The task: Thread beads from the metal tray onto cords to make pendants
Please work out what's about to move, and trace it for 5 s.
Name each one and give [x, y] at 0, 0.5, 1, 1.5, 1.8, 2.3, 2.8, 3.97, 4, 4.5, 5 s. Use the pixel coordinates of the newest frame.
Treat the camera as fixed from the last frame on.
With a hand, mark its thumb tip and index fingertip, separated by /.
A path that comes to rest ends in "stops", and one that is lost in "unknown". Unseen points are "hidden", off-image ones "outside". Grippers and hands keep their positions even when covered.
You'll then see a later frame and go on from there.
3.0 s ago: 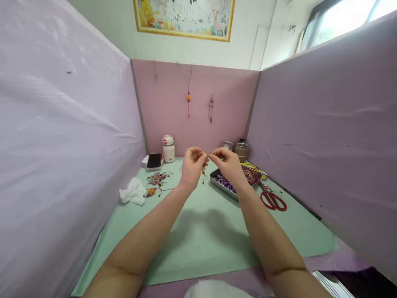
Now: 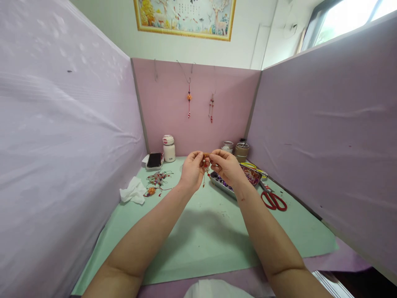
left hand: [204, 152]/[202, 154] [204, 156]/[204, 154] [207, 153]/[204, 154] [209, 154]/[200, 151] [209, 154]/[199, 151] [213, 157]/[204, 153] [211, 154]/[201, 151] stops

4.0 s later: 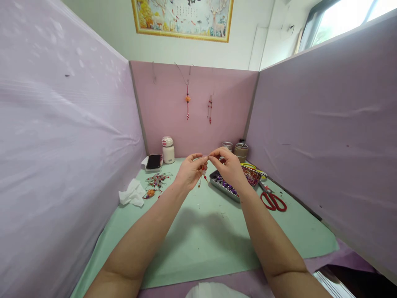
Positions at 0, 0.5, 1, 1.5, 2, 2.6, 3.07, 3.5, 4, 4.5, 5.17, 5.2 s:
right hand: [210, 157]/[210, 159] [209, 157]/[207, 157] [210, 158]/[206, 158] [212, 162]/[212, 160] [211, 160]/[215, 160] [208, 165]/[211, 169] [212, 155]/[212, 157] [213, 155]/[213, 157] [214, 154]/[213, 155] [208, 159]/[212, 153] [212, 159]/[209, 158] [212, 159]/[208, 158]

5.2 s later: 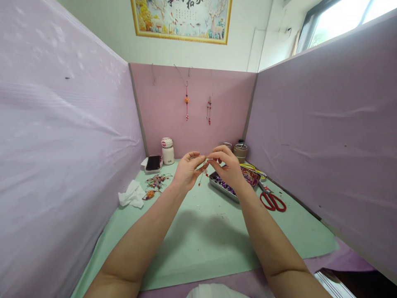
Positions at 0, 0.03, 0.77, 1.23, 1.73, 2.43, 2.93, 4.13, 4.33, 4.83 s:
red beaded cord pendant: [205, 170] [205, 170] [202, 168] [202, 169] [206, 170] [207, 171] [206, 168] [199, 161] [201, 164] [200, 173]
left hand: [206, 156]/[198, 154] [206, 156]/[198, 154] [204, 154]/[195, 151] [204, 156]/[196, 151] [210, 157]/[208, 152] [209, 156]/[208, 156] [207, 154]/[203, 155] [206, 161]/[199, 151] [206, 164]/[201, 152] [206, 157]/[197, 150]
right hand: [212, 160]/[208, 159] [212, 160]/[207, 159] [208, 157]/[207, 158] [206, 158]/[209, 161] [211, 158]/[212, 157] [210, 157]/[212, 157] [213, 153]/[216, 155] [208, 160]/[206, 154] [205, 161]/[202, 160] [210, 155]/[209, 156]

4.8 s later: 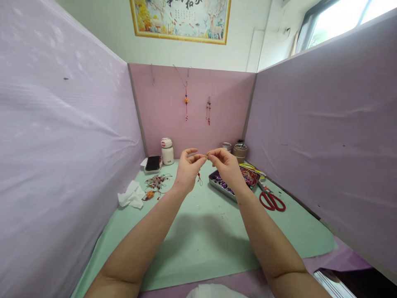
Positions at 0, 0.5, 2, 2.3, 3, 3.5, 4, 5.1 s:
red beaded cord pendant: [199, 173] [200, 174] [202, 164] [200, 175] [201, 177] [202, 173] stops
left hand: [206, 157]/[196, 151] [207, 158]/[198, 152] [207, 158]/[199, 154] [208, 158]/[200, 155] [208, 160]/[202, 157] [208, 157]/[201, 154] stops
right hand: [210, 156]/[209, 157] [210, 157]/[212, 157] [210, 157]/[213, 151] [213, 157]/[215, 151] [212, 160]/[211, 152] [211, 160]/[210, 156] stops

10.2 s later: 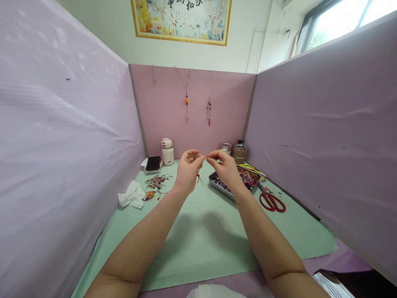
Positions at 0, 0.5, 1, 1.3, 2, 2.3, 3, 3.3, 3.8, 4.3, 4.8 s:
right hand: [208, 158]/[208, 159] [208, 159]/[209, 160] [212, 155]/[211, 158] [208, 158]/[207, 157] [208, 158]/[210, 158] [209, 158]/[210, 159] [212, 159]/[216, 162] [212, 160]/[216, 162] [211, 160]/[212, 158] stops

